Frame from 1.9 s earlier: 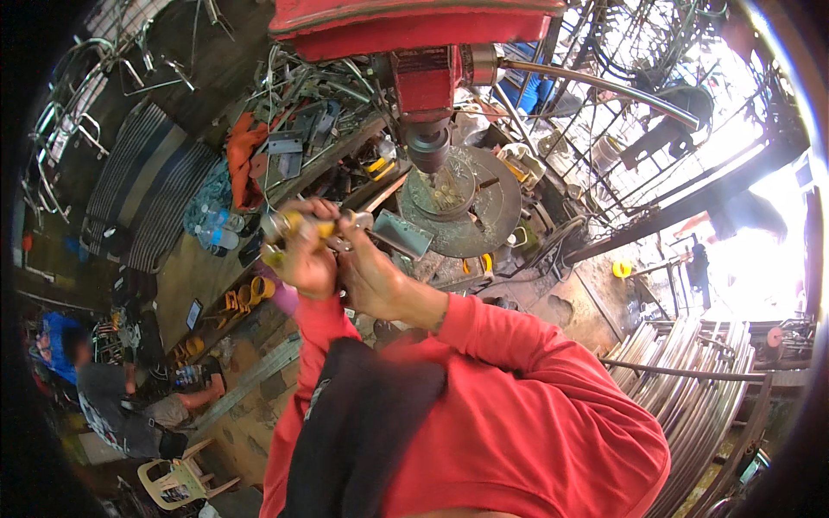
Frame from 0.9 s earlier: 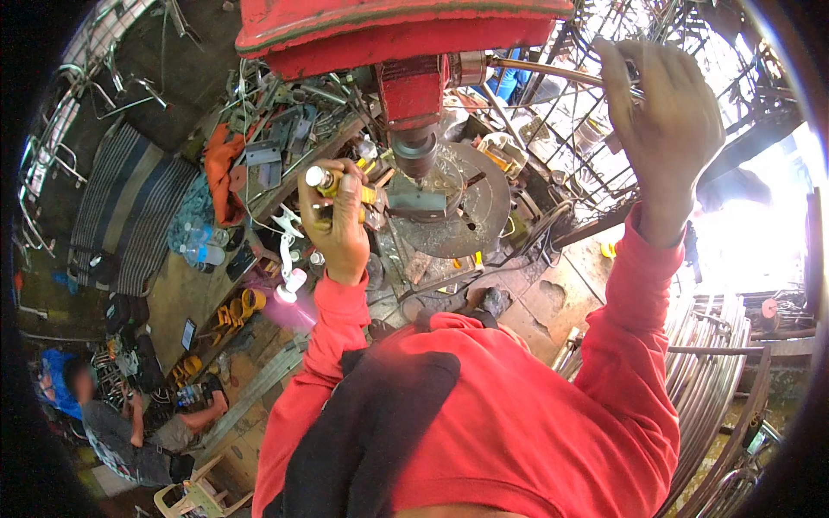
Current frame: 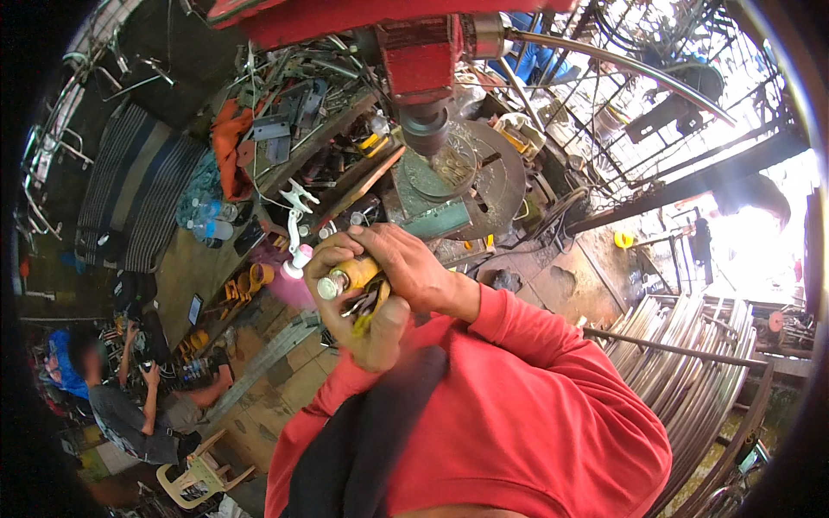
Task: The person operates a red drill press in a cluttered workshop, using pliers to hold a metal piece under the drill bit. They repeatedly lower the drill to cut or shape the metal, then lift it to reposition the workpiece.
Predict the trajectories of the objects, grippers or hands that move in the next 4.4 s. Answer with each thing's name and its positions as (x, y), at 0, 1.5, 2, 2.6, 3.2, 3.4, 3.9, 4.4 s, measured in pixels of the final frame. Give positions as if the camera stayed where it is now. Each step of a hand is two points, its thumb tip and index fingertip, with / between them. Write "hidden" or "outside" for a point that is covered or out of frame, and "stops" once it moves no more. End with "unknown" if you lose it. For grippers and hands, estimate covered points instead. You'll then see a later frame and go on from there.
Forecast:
yellow-handled locking pliers: (364, 272) (453, 266) (448, 282) (381, 307) (359, 296) (382, 285) (400, 297) (362, 300)
gray metal plate with holes: (435, 221) (476, 229) (466, 240) (408, 235) (416, 210) (434, 207) (440, 224) (388, 216)
left hand: (402, 314)/(351, 254) (455, 293)/(435, 268) (442, 312)/(423, 294) (383, 360)/(386, 332) (341, 346)/(364, 318) (363, 335)/(398, 309) (402, 347)/(380, 316) (361, 348)/(359, 311)
right hand: (367, 283)/(353, 231) (433, 285)/(429, 273) (427, 304)/(423, 292) (320, 464)/(307, 445) (393, 384)/(404, 356) (404, 318)/(397, 302) (408, 340)/(405, 315) (357, 65)/(354, 25)

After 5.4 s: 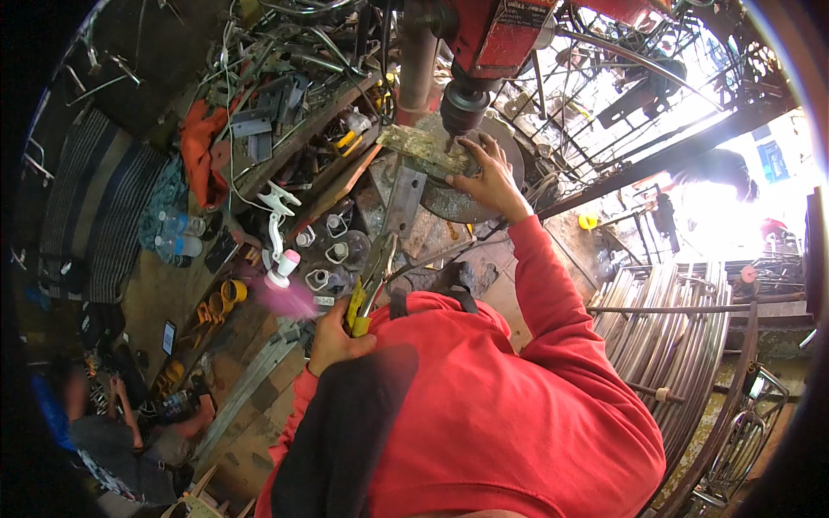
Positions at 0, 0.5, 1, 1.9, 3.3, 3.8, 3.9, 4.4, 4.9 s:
yellow-handled locking pliers: (369, 282) (378, 252) (384, 241) (393, 214) (392, 215) (391, 212) (391, 212) (392, 217) (386, 222)
gray metal plate with holes: (404, 201) (430, 179) (444, 176) (451, 160) (452, 165) (451, 162) (451, 162) (445, 168) (448, 168)
left hand: (372, 335)/(358, 297) (361, 300)/(342, 249) (364, 288)/(351, 229) (370, 259)/(359, 201) (369, 265)/(359, 204) (368, 262)/(360, 201) (366, 262)/(358, 202) (367, 261)/(357, 203) (365, 269)/(348, 212)
right hand: (449, 184)/(468, 139) (485, 164)/(507, 124) (747, 102)/(728, 77) unknown

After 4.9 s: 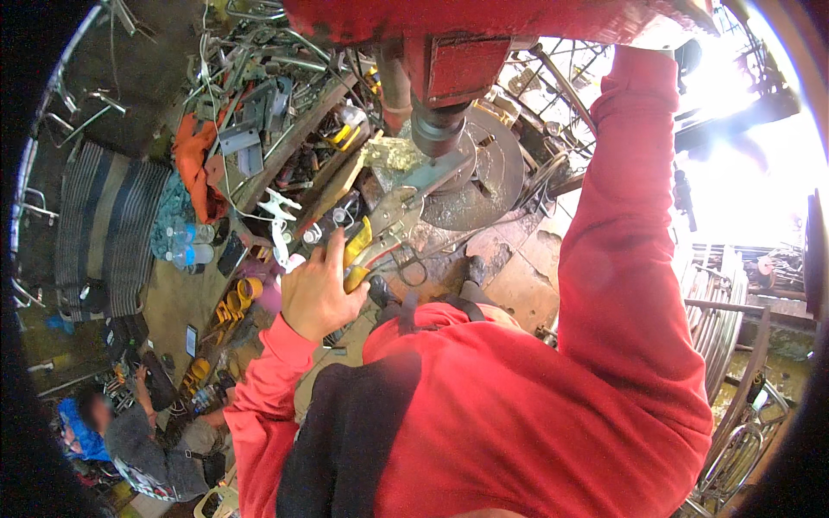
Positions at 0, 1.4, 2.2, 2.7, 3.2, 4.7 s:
left hand: (360, 285)/(337, 230) (363, 299)/(348, 235) (358, 287)/(347, 242) (368, 281)/(354, 246) stops

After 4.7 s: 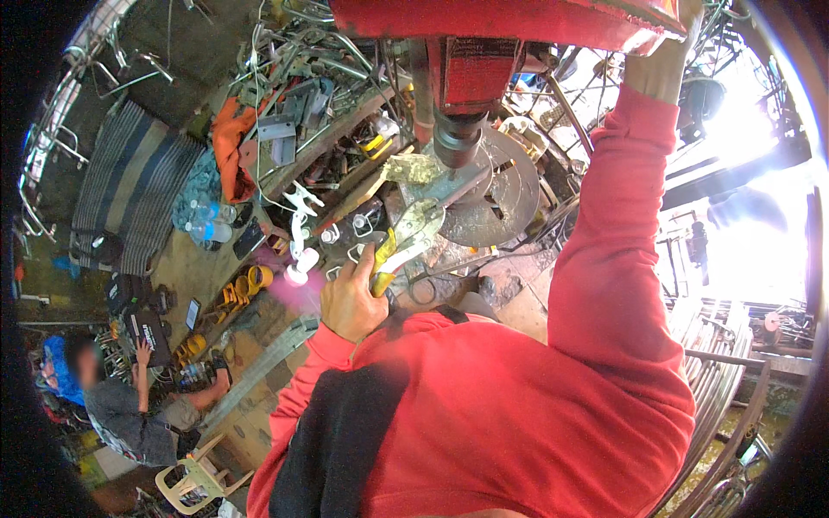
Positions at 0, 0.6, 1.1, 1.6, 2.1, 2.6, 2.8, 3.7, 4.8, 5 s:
yellow-handled locking pliers: (403, 243) (403, 243) (400, 243) (373, 242) hidden hidden hidden (393, 249) (411, 251) (410, 250)
drill press feed lever: hidden hidden (571, 117) (518, 11) outside outside outside (568, 126) stops
left hand: (376, 287)/(370, 242) (378, 286)/(371, 243) (378, 285)/(368, 245) (360, 282)/(355, 240) (316, 263)/(309, 217) (314, 263)/(308, 215) (317, 265)/(311, 217) (376, 291)/(364, 248) (392, 305)/(379, 252) (388, 305)/(378, 251)

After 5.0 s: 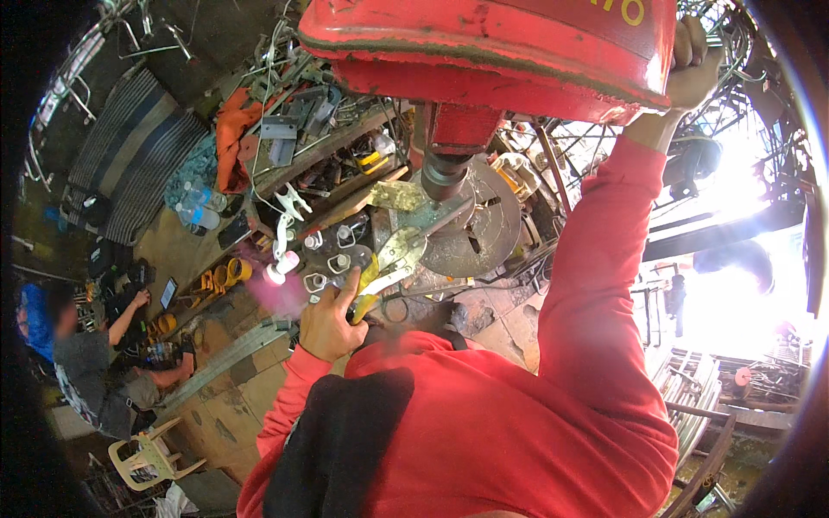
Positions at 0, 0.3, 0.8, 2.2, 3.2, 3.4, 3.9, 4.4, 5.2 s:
yellow-handled locking pliers: (386, 269) (385, 269) (382, 268) (382, 268) (404, 276) (404, 276) (400, 276) stops
left hand: (358, 318)/(356, 266) (354, 319)/(354, 266) (352, 312)/(353, 261) (355, 312)/(351, 263) (393, 334)/(367, 280) (397, 332)/(367, 281) (395, 325)/(370, 279) (392, 323)/(368, 276) (390, 318)/(367, 273)
right hand: (722, 40)/(699, 56) (724, 45)/(714, 66) (722, 51)/(719, 75) (763, 81)/(726, 77) (761, 79)/(715, 71) (766, 79)/(720, 67) (760, 82)/(717, 69) (759, 78)/(718, 71) (752, 63)/(716, 66)

